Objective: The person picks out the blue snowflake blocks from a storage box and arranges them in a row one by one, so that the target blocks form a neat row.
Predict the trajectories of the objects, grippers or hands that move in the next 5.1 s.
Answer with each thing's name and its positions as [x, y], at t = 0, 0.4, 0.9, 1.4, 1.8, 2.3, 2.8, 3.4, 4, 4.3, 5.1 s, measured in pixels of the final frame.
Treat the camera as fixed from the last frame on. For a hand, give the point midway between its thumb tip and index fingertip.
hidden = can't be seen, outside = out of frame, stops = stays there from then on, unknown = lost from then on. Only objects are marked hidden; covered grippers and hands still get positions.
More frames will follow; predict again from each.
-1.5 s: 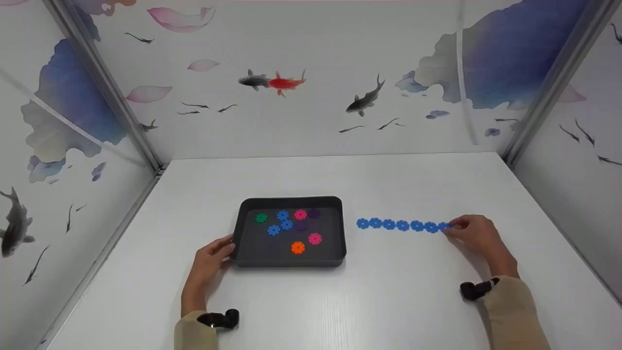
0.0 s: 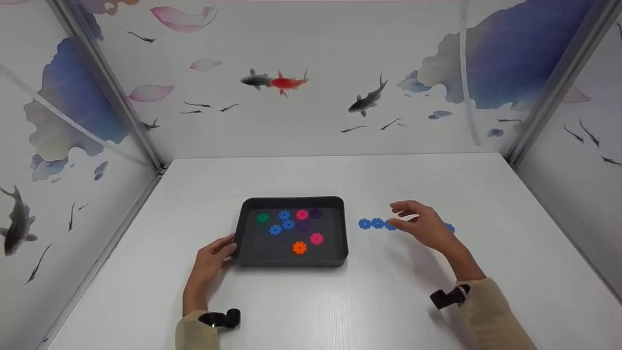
right hand: [393, 214] [377, 218] [352, 216] [326, 214] [309, 218] [293, 222] [282, 226] stops

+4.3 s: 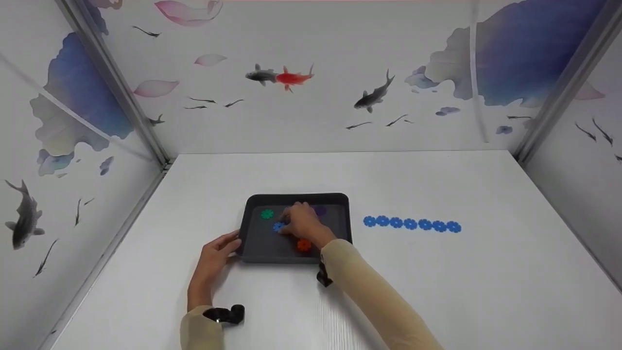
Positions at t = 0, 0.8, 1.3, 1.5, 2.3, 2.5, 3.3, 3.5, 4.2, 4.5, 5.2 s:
blue snowflake block: [279, 227] [278, 226] [284, 223] [286, 235] [286, 235] [286, 234] [286, 234] [287, 235] [297, 222] [310, 216] [342, 216]
right hand: [284, 226] [285, 227] [290, 223] [295, 222] [292, 235] [292, 236] [291, 236] [292, 236] [304, 223] [317, 218] [348, 219]

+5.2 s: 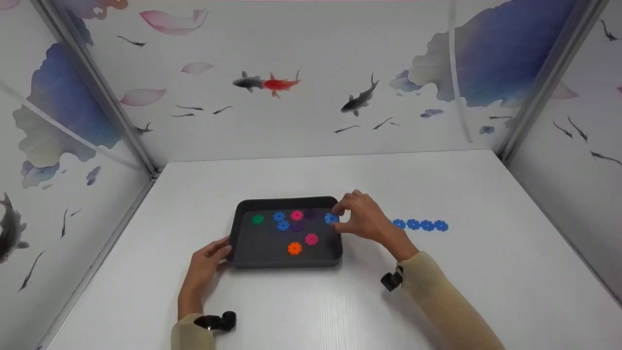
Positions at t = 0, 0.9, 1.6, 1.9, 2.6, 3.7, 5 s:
blue snowflake block: [331, 219] [388, 206] [432, 206] [443, 209] [454, 223] stops
right hand: [337, 221] [393, 209] [435, 208] [446, 212] [456, 225] [446, 215] [371, 209]

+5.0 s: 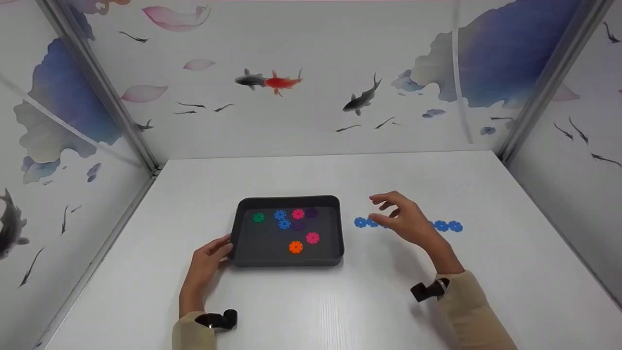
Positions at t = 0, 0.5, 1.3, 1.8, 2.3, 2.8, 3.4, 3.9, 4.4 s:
right hand: [373, 208] [350, 216] [308, 214] [296, 217] [292, 221] [291, 223] stops

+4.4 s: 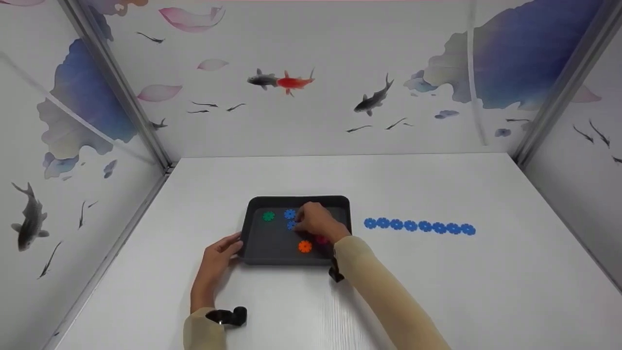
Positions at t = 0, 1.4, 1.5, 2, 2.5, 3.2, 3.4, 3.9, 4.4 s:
blue snowflake block: [293, 225] [277, 229] [277, 229] [277, 229] [274, 233] stops
right hand: [299, 225] [289, 227] [287, 228] [284, 229] [283, 232] stops

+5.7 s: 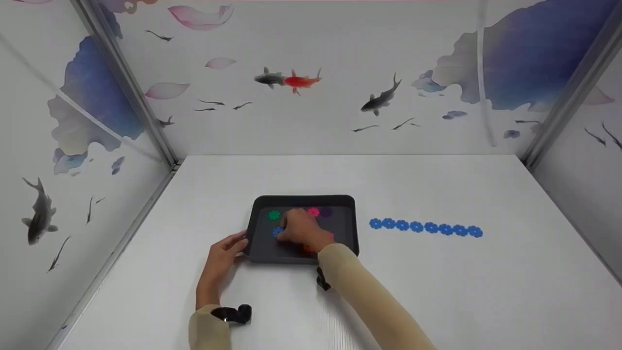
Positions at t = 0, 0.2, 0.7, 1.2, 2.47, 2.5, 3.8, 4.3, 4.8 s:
blue snowflake block: [278, 232] [278, 232] [277, 227] [278, 221] [350, 223] [351, 224] [462, 217] [484, 223] [488, 230]
right hand: [286, 234] [286, 236] [284, 231] [288, 223] [356, 228] [358, 228] [468, 223] [488, 228] [495, 234]

